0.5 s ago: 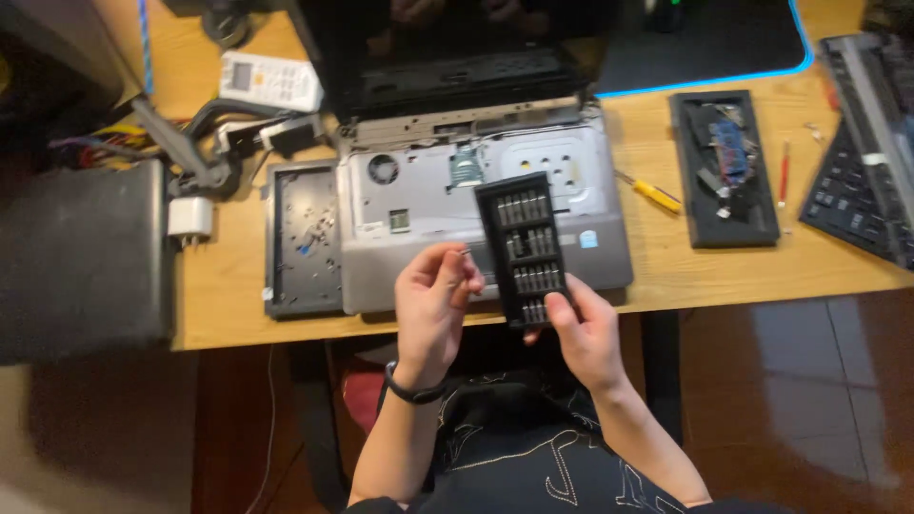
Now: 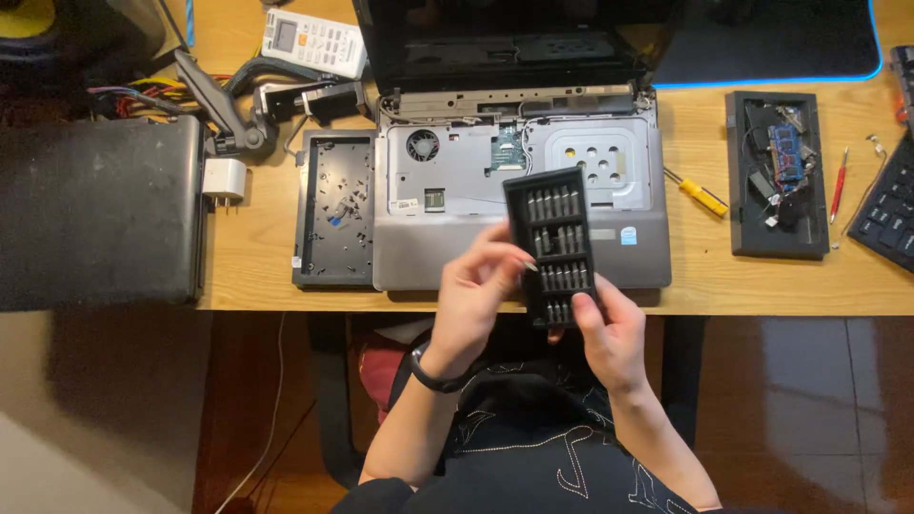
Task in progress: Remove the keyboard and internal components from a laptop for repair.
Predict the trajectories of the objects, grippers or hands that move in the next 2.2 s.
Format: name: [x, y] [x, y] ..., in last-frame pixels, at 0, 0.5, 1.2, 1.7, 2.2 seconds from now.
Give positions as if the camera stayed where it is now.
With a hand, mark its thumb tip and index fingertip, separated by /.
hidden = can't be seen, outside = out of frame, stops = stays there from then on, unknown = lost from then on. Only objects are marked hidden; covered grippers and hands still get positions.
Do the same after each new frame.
black screwdriver bit case: [553, 247] [391, 242] [237, 225] [265, 227] [264, 219]
small metal screwdriver bit: [530, 266] [401, 230] hidden hidden hidden
slim gray precision screwdriver handle: hidden [574, 259] [562, 262] [558, 259] [554, 255]
left hand: [517, 263]/[528, 262] [386, 230]/[393, 229] [233, 203]/[230, 207] [266, 208]/[257, 207] [300, 195]/[295, 187]
right hand: [575, 292]/[554, 287] [565, 286]/[548, 275] [561, 290]/[545, 277] [561, 287]/[544, 274] [561, 278]/[548, 253]

